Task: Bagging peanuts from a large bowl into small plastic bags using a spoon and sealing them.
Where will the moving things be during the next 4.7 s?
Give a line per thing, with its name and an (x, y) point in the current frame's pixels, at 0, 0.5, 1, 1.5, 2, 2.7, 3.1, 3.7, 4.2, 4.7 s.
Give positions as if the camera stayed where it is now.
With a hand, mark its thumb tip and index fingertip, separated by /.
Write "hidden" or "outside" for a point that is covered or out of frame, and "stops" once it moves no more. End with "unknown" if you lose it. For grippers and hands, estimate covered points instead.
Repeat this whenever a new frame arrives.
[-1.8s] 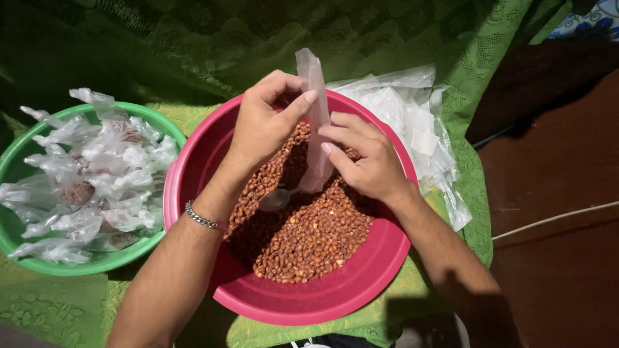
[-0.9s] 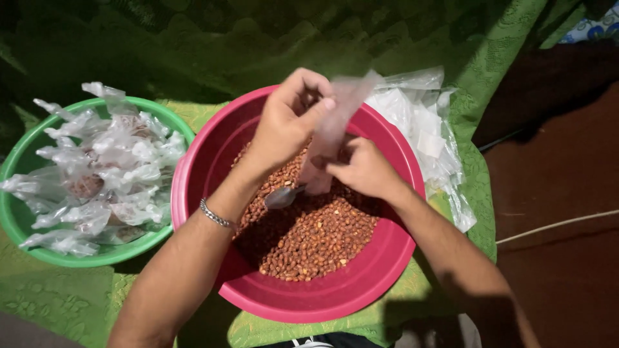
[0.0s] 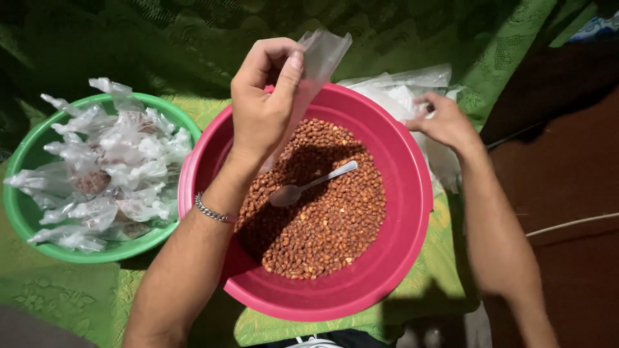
metal spoon: (311, 185) (311, 185) (301, 190) (312, 149) (298, 200) (295, 200) (386, 154) (410, 153) (397, 145) (394, 92)
small clear plastic bag: (308, 87) (314, 75) (323, 95) (319, 93) (316, 105) (313, 115) (329, 136) (331, 155) (333, 157) (325, 124)
left hand: (297, 57)/(301, 56) (303, 60)/(303, 62) (316, 75)/(316, 75) (308, 72)/(314, 78) (312, 85)/(315, 89) (323, 99)/(320, 97) (342, 120)/(339, 123) (347, 143)/(340, 139) (354, 142)/(349, 139) (339, 96)/(332, 96)
right hand: (405, 126)/(411, 104) (404, 143)/(408, 153) (330, 185)/(325, 183) (333, 151)/(329, 149) (306, 201)/(314, 194) (311, 189)/(317, 191) (413, 157)/(411, 153) (435, 152)/(442, 157) (416, 146)/(428, 139) (423, 97)/(434, 104)

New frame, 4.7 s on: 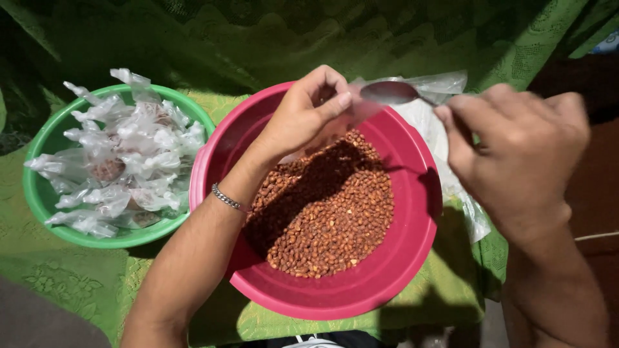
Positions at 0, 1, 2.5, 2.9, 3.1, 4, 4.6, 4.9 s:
metal spoon: (411, 95) (316, 194) (435, 130) (443, 119) (427, 137) (421, 131) (410, 81) (366, 165)
small clear plastic bag: (337, 124) (325, 95) (354, 136) (360, 133) (352, 139) (351, 141) (342, 111) (326, 99)
left hand: (352, 97)/(346, 97) (325, 65)/(320, 68) (364, 126)/(363, 123) (362, 120)/(362, 126) (364, 120)/(359, 119) (366, 124)/(360, 120) (348, 87)/(341, 87) (328, 66)/(324, 68)
right hand: (437, 101)/(449, 109) (326, 190)/(336, 190) (469, 128)/(477, 128) (477, 117)/(485, 117) (462, 134)/(469, 133) (451, 128)/(463, 136) (450, 95)/(465, 95) (387, 163)/(394, 169)

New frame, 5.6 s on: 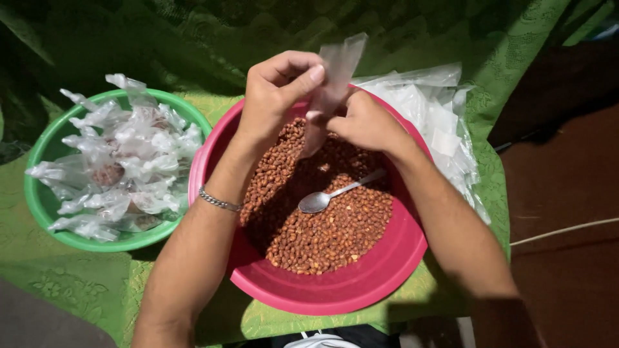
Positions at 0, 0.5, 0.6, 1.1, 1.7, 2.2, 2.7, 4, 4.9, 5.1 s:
small clear plastic bag: (331, 92) (357, 92) (362, 89) (330, 116) (330, 114) (328, 145) (327, 137) (323, 123) (338, 130) (335, 129)
left hand: (322, 73)/(322, 69) (343, 90)/(335, 121) (339, 92)/(332, 119) (340, 113)/(338, 125) (341, 113)/(340, 78) (332, 134)/(346, 128) (325, 141)/(314, 141) (330, 114)/(330, 117) (340, 109)/(345, 99) (331, 106)/(332, 95)
right hand: (326, 121)/(315, 123) (343, 83)/(340, 89) (344, 83)/(342, 85) (331, 145)/(318, 101) (342, 105)/(334, 115) (345, 115)/(346, 129) (324, 119)/(324, 132) (327, 120)/(323, 103) (346, 109)/(346, 114) (341, 117)/(346, 121)

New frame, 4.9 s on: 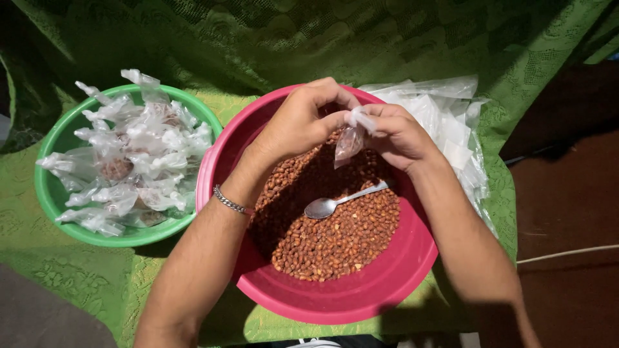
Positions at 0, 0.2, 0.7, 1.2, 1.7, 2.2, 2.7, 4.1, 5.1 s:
small clear plastic bag: (351, 138) (348, 137) (348, 140) (223, 96) (78, 172) hidden hidden hidden hidden
small clear plastic bag: hidden hidden hidden hidden hidden hidden hidden (508, 134) (329, 74)
left hand: (355, 118)/(361, 108) (346, 114)/(347, 104) (333, 105)/(334, 94) (212, 85)/(211, 76) (36, 170)/(23, 167) (146, 175)/(144, 126) (365, 125)/(371, 104) (336, 114)/(335, 112) (322, 58)/(323, 57)
right hand: (360, 117)/(360, 123) (354, 125)/(359, 129) (339, 136)/(347, 137) (347, 115)/(347, 115) (342, 119)/(343, 122) (344, 119)/(344, 122) (372, 104)/(369, 97) (567, 99)/(525, 108) (354, 199)/(357, 197)

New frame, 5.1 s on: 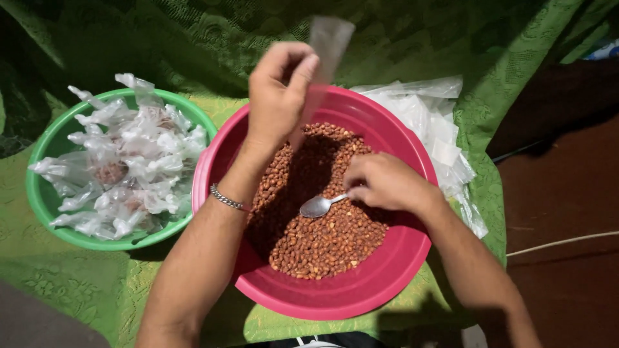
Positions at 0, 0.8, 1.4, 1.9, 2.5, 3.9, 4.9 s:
metal spoon: (329, 202) (317, 212) (320, 238) (374, 177) (412, 149) (404, 139) (406, 76)
small clear plastic bag: (319, 72) (305, 79) (325, 104) (329, 127) (334, 146) (336, 148) (343, 111)
left hand: (312, 58)/(312, 57) (309, 53)/(310, 56) (332, 91)/(332, 92) (339, 115)/(335, 121) (344, 128)/(333, 139) (358, 132)/(358, 133) (350, 96)/(343, 95)
right hand: (346, 196)/(348, 193) (335, 207)/(337, 206) (332, 226)/(343, 232) (398, 177)/(399, 180) (438, 152)/(448, 157) (430, 139)/(444, 133) (437, 86)/(457, 85)

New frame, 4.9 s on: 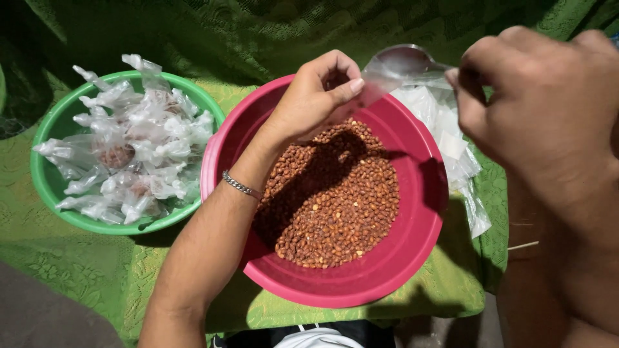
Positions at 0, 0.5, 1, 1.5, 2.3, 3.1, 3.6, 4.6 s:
metal spoon: (421, 64) (393, 121) (318, 200) (315, 226) (454, 103) (434, 92) (410, 126) (338, 191)
small clear plastic bag: (356, 99) (340, 79) (339, 83) (342, 89) (350, 120) (353, 122) (352, 99) (352, 80)
left hand: (364, 83)/(357, 82) (342, 55)/(336, 53) (343, 57)/(335, 58) (348, 64)/(339, 65) (364, 99)/(360, 101) (371, 99)/(364, 101) (359, 69)/(353, 74) (335, 47)/(359, 68)
right hand: (454, 74)/(475, 74) (415, 125)/(425, 118) (328, 202)/(334, 197) (329, 217)/(345, 220) (488, 104)/(500, 110) (463, 98)/(486, 95) (450, 126)/(456, 120) (344, 83)/(337, 76)

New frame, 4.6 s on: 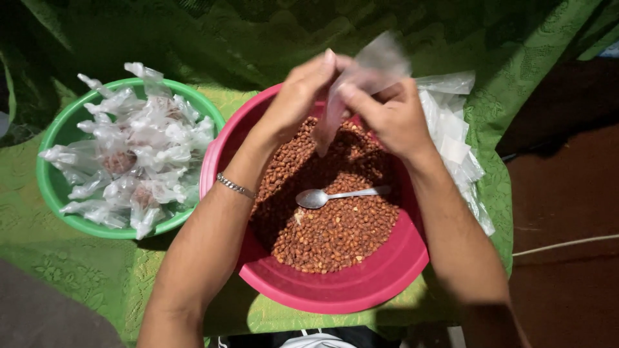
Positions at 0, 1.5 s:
small clear plastic bag: (350, 87) (347, 110)
left hand: (333, 54)/(358, 75) (345, 107)/(339, 119)
right hand: (342, 90)/(335, 83) (350, 125)/(350, 121)

